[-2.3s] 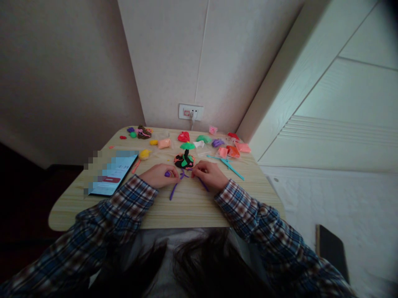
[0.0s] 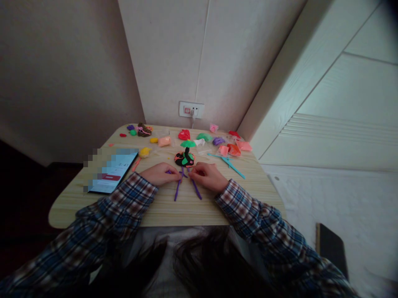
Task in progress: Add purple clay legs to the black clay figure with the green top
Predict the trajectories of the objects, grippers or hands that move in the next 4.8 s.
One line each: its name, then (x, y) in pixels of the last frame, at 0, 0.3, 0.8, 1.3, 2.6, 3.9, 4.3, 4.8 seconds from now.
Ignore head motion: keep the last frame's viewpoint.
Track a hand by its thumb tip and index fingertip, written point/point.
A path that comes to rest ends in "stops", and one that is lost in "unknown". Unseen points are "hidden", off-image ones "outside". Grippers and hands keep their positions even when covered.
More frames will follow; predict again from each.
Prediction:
left hand: (182, 178)/(181, 183) (178, 171)/(177, 170) (182, 173)/(180, 172) (182, 174)/(179, 175) (184, 178)/(187, 176) (181, 172)/(181, 171) (182, 174)/(181, 172) (181, 174)/(180, 175)
right hand: (189, 174)/(192, 180) (192, 173)/(194, 180) (190, 175)/(195, 183) (193, 177)/(191, 173) (189, 184)/(194, 190) (192, 173)/(195, 178) (193, 175)/(187, 174) (192, 176)/(185, 175)

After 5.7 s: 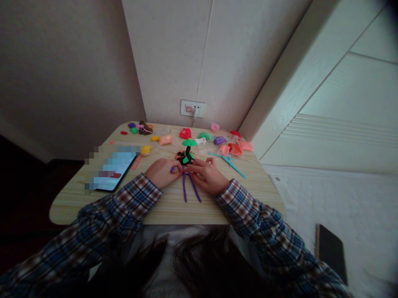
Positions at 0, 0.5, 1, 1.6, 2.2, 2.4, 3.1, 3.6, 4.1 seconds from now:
purple clay lump: (173, 170) (173, 170) (173, 171) (168, 163) (170, 167) (172, 168) (169, 163) (173, 169) (173, 170)
left hand: (181, 172)/(182, 174) (182, 172)/(181, 173) (181, 173)/(181, 174) (177, 163)/(176, 164) (178, 169)/(181, 172) (182, 173)/(182, 174) (179, 165)/(178, 166) (180, 172)/(181, 174) (181, 174)/(181, 174)

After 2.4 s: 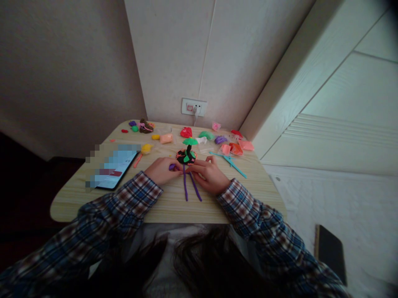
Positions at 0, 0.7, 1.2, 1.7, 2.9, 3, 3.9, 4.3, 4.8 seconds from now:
purple clay lump: (172, 167) (169, 162) (173, 168) (173, 169) (171, 164) (173, 164) (177, 161) (176, 156) (175, 162)
left hand: (183, 172)/(183, 173) (180, 164)/(179, 165) (181, 171)/(181, 173) (182, 173)/(182, 173) (180, 156)/(180, 162) (181, 157)/(181, 162) (182, 158)/(178, 161) (179, 161)/(182, 156) (179, 154)/(176, 164)
right hand: (195, 173)/(185, 173) (198, 168)/(191, 169) (197, 170)/(191, 172) (197, 169)/(192, 172) (199, 168)/(193, 170) (199, 168)/(193, 170) (198, 168)/(192, 171) stops

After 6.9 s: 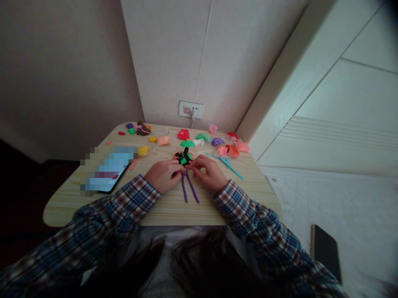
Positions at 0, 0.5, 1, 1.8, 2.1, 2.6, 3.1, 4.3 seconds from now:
purple clay lump: (174, 174) (173, 172) (172, 171) hidden hidden hidden hidden (172, 156)
left hand: (180, 172)/(184, 175) (178, 172)/(181, 176) (177, 171)/(180, 174) (175, 171)/(181, 178) (175, 173)/(182, 180) (176, 173)/(182, 177) (175, 172)/(185, 171) (180, 159)/(181, 163)

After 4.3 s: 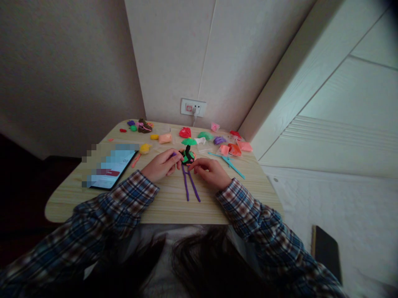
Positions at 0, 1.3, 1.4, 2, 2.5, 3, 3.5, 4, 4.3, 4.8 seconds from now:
purple clay lump: (173, 154) (174, 157) (174, 154) (176, 154) (166, 150) (174, 157) (173, 164) (173, 158) (173, 158) (178, 161)
left hand: (182, 157)/(182, 161) (179, 153)/(187, 151) (178, 154)/(186, 147) (180, 148)/(180, 157) (176, 151)/(180, 148) (180, 149)/(178, 158) (184, 154)/(179, 164) (184, 159)/(184, 163) (184, 159)/(183, 164) (186, 159)/(173, 172)

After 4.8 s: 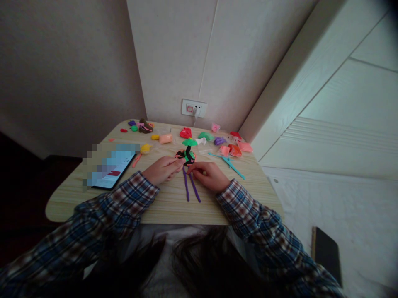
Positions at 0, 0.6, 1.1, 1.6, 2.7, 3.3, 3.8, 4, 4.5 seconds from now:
purple clay lump: (179, 161) (184, 166) (185, 172) (188, 171) (185, 169) (187, 172) (188, 168) (188, 168) (188, 173)
left hand: (186, 160)/(174, 172) (189, 170)/(194, 160) (188, 170)/(191, 163) (188, 170)/(193, 162) (192, 174)/(190, 171) (190, 174)/(189, 174) (189, 170)/(189, 167) (190, 170)/(189, 168) (192, 172)/(187, 168)
right hand: (194, 173)/(187, 176) (192, 173)/(187, 177) (185, 181)/(185, 175) (186, 179)/(184, 172) (190, 174)/(190, 180) (192, 177)/(190, 181) (189, 173)/(190, 178) (189, 172)/(190, 179) (183, 182)/(186, 174)

